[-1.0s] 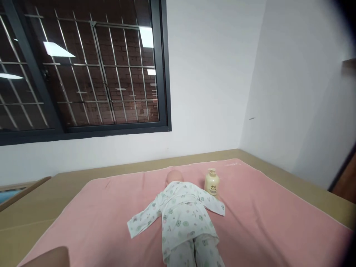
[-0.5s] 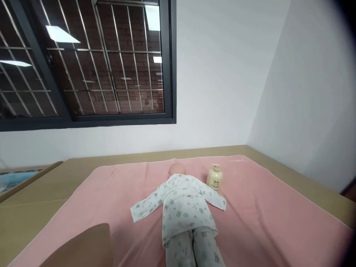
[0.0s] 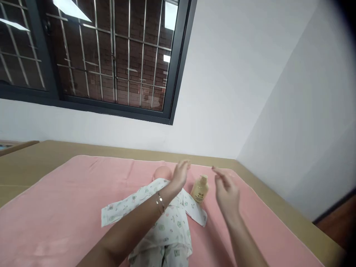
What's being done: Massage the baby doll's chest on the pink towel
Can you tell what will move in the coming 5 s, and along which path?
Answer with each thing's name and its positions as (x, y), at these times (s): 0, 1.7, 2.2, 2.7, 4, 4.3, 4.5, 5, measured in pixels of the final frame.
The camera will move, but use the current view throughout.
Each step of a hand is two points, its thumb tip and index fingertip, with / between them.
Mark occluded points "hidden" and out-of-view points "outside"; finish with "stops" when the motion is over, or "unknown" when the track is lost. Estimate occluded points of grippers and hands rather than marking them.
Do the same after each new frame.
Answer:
left hand: (186, 162)/(190, 163) (140, 187)/(159, 179) (151, 205)/(165, 194) (160, 206)/(167, 197) (160, 198)/(162, 190) (160, 197)/(162, 190) (160, 197)/(162, 189) (162, 193)/(166, 186)
right hand: (218, 178)/(214, 171) (133, 242)/(139, 206) (148, 241)/(159, 199) (156, 241)/(159, 210) unknown

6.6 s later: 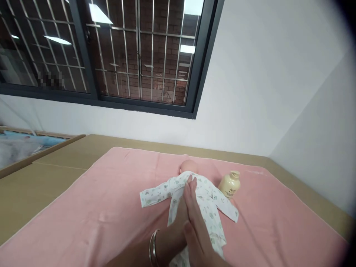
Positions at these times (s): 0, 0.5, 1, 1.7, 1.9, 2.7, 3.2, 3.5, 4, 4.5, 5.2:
baby doll in white patterned pajamas: (197, 208) (197, 208) (190, 206) (187, 208) (183, 209) (186, 208) (186, 208) (184, 208) (184, 209) (187, 210) (187, 207)
left hand: (189, 186)/(191, 175) (171, 167)/(175, 161) (173, 185)/(173, 182) (178, 182)/(182, 177) (177, 182)/(181, 176) (178, 182)/(181, 177) (180, 181)/(182, 176) (182, 182)/(181, 175) (183, 183)/(182, 176) (184, 187)/(183, 180) (183, 184)/(182, 177)
right hand: (187, 222)/(190, 192) (173, 234)/(172, 198) (201, 192)/(197, 185) (192, 184)/(189, 176) (187, 196)/(186, 183) (188, 183)/(183, 175) (191, 185)/(189, 175) (189, 190)/(189, 181) (189, 190)/(189, 180) (191, 185)/(191, 176) (190, 185)/(190, 176)

